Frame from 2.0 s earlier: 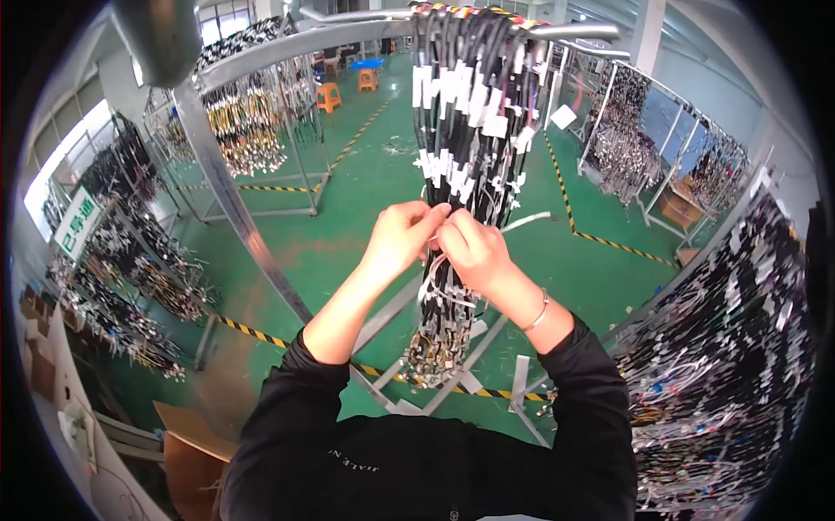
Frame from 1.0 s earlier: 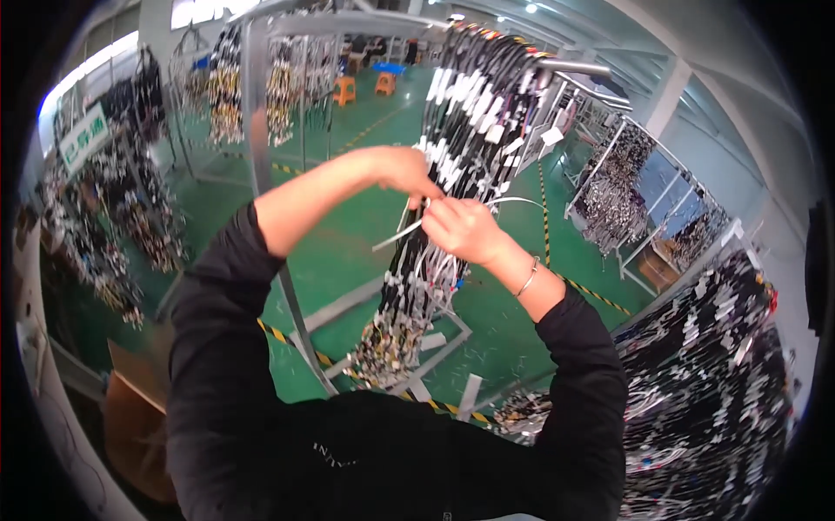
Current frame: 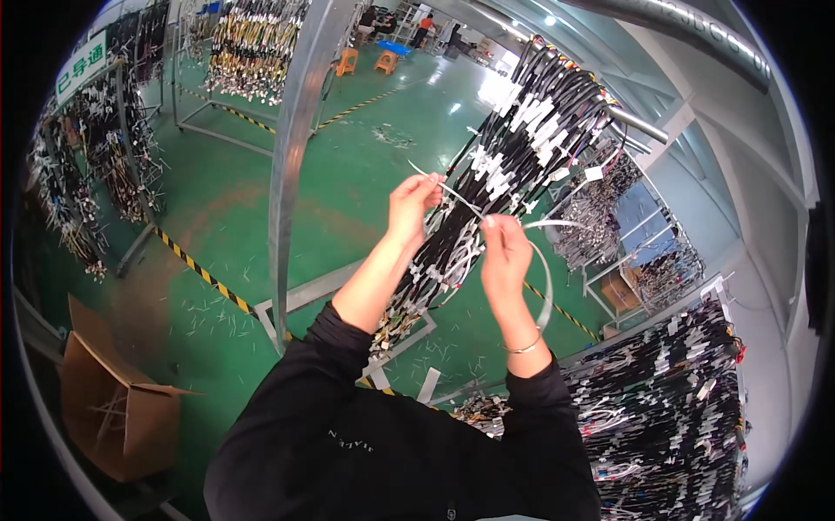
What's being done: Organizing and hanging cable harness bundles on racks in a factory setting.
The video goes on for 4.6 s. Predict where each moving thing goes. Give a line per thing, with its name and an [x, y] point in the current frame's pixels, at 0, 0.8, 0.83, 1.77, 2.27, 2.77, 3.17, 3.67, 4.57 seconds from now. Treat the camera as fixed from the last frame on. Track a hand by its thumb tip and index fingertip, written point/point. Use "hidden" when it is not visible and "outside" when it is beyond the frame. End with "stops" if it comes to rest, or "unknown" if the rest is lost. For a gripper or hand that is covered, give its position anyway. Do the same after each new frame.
white tie strip: [463, 202] [478, 219] [478, 220] [476, 169] [458, 175] [454, 194] [451, 210] [458, 205] [459, 199]
spare white tie strips: [545, 225] [567, 227] [566, 231] [561, 224] [536, 235] [534, 257] [529, 224] [489, 268] [501, 269]
left hand: [435, 178]/[441, 182] [457, 170]/[459, 182] [459, 171]/[458, 183] [477, 199]/[482, 205] [471, 197]/[476, 194] [493, 222]/[496, 213] [442, 211]/[446, 194] [454, 207]/[457, 198] [447, 194]/[450, 188]
right hand: [485, 219]/[481, 222] [529, 222]/[522, 241] [528, 228]/[521, 247] [517, 203]/[519, 184] [479, 199]/[479, 190] [482, 216]/[478, 205] [459, 219]/[462, 214] [464, 208]/[471, 203] [462, 216]/[467, 209]

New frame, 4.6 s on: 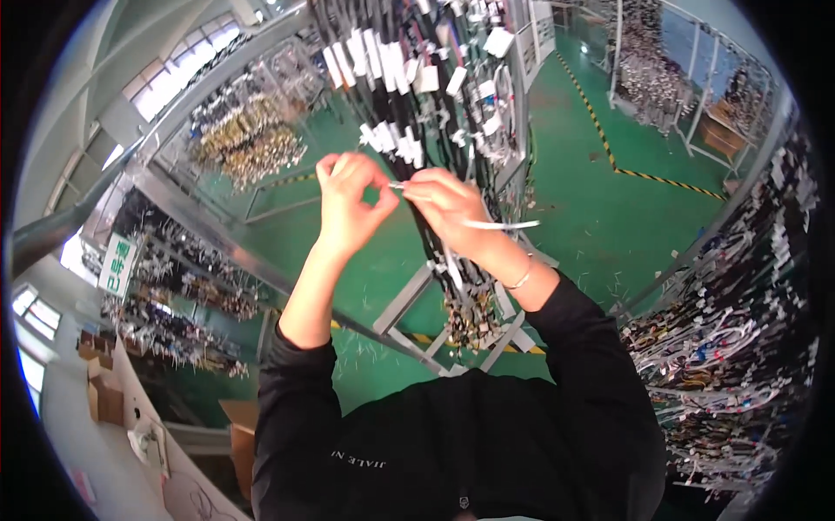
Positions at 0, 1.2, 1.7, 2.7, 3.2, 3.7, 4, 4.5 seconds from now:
black cable harness bundle: [415, 130] [415, 130] [415, 130] [370, 146] [368, 121] [286, 120] [204, 325] [348, 143]
white tie strip: [397, 186] [412, 194] [410, 188] [389, 225] [371, 218] [317, 268] [274, 393] [407, 203]
spare white tie strips: [496, 225] [537, 235] [513, 175] [457, 140] [445, 135] [419, 123] [381, 109] hidden
left hand: [384, 189]/[376, 186] [378, 188]/[374, 186] [376, 180]/[374, 176] [416, 212]/[384, 197] [421, 197]/[394, 207] [413, 238]/[378, 239] [321, 345]/[310, 329] [426, 178]/[423, 191]
right hand: [413, 199]/[411, 190] [454, 211]/[451, 209] [450, 194]/[443, 201] [415, 186]/[397, 165] [477, 126]/[476, 116] [536, 127]/[503, 123] [489, 142]/[450, 136] [470, 112]/[481, 113]

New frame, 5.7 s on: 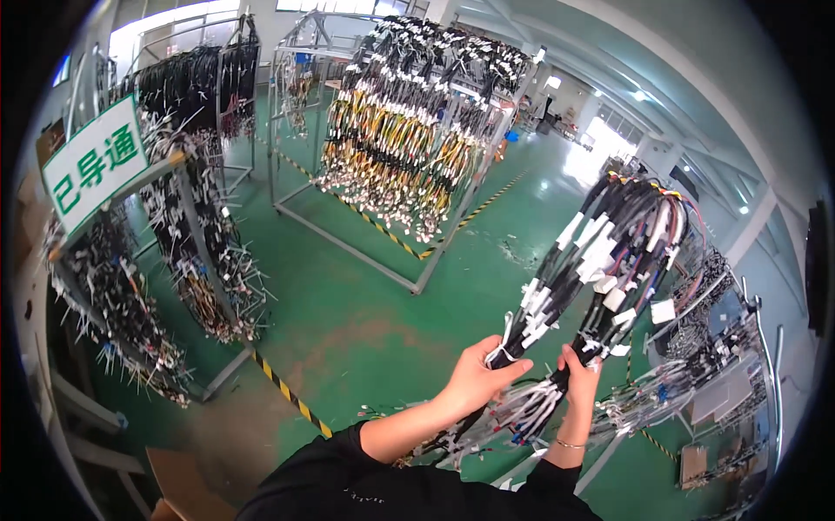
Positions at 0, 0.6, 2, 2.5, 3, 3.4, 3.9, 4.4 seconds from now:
black cable harness bundle: [555, 293] [541, 242] [541, 36] [520, 27] [504, 41] [487, 45] [473, 44] [495, 53]
white tie strip: [504, 352] [504, 274] hidden hidden hidden hidden hidden hidden
left hand: [529, 363]/[522, 358] [524, 280]/[517, 279] [545, 61]/[540, 60] [523, 49]/[516, 47] [524, 68]/[516, 66] [520, 86]/[506, 83] [479, 68]/[473, 67] [502, 64]/[488, 71]
right hand: [567, 347]/[572, 349] [571, 300]/[576, 302] [596, 87]/[598, 89] [545, 65]/[545, 67] [530, 72]/[530, 75] [534, 70]/[531, 72] [536, 74]/[534, 73] [535, 79]/[533, 80]

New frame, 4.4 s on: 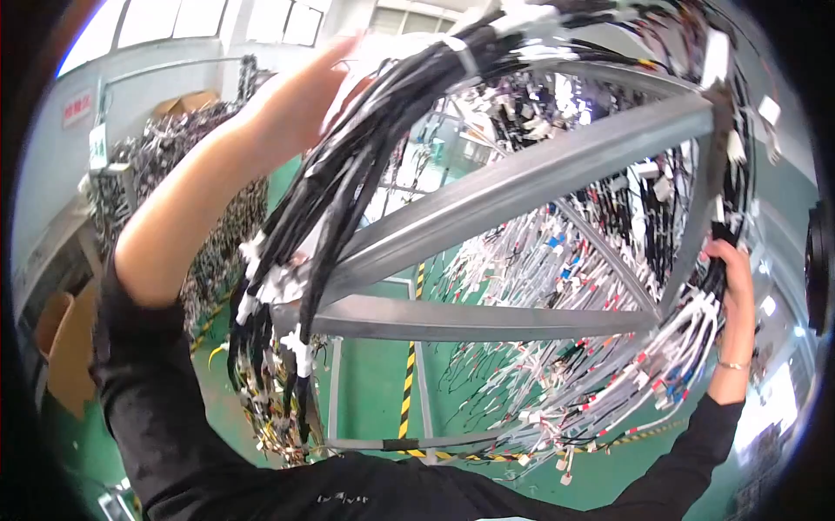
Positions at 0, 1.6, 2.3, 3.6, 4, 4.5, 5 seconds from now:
black cable harness bundle: [483, 49] [728, 100] [765, 203] [649, 73] [627, 72] [692, 87] [702, 37]
spare white tie strips: hidden hidden hidden hidden [732, 220] [773, 176] hidden
left hand: [358, 42]/[400, 96] [640, 134]/[602, 67] [574, 68]/[572, 57] [602, 84]/[599, 57] [584, 85]/[588, 57] outside outside
right hand: [716, 246]/[711, 250] [756, 183]/[759, 197] [770, 144]/[771, 149] [672, 232]/[671, 231] [679, 234]/[675, 215] [708, 217]/[706, 198] [749, 155]/[746, 168]

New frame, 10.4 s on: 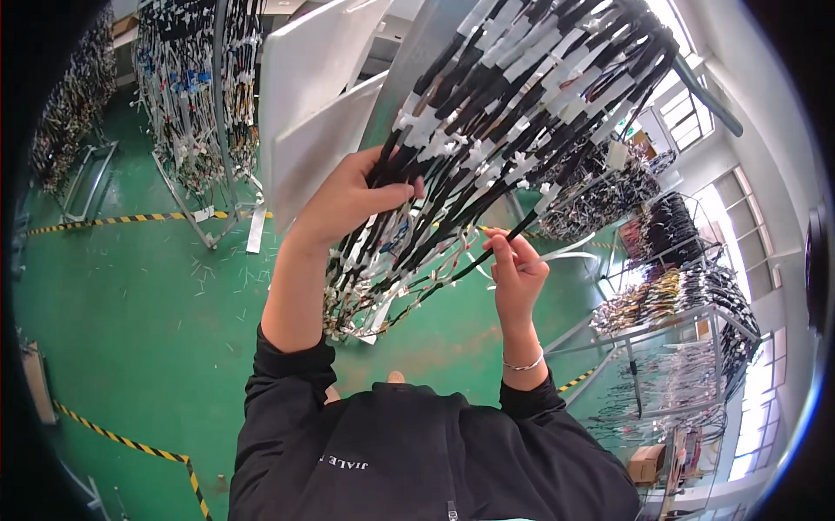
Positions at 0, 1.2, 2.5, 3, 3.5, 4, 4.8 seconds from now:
black cable harness bundle: [437, 130] [418, 129] [692, 287] [682, 268] [560, 137] [566, 177] hidden
spare white tie strips: [564, 257] [568, 257] [475, 177] [348, 366] hidden hidden [539, 356]
left hand: [409, 191]/[415, 174] [426, 223]/[446, 191] [372, 245]/[341, 222] [350, 242]/[302, 220] [358, 236]/[292, 212] [340, 213]/[281, 193] [500, 327]/[491, 328]
right hand: [499, 236]/[491, 230] [491, 248]/[491, 236] [430, 188]/[421, 169] [331, 342]/[322, 330] [330, 320]/[325, 314] [418, 299]/[415, 305] [528, 350]/[521, 354]

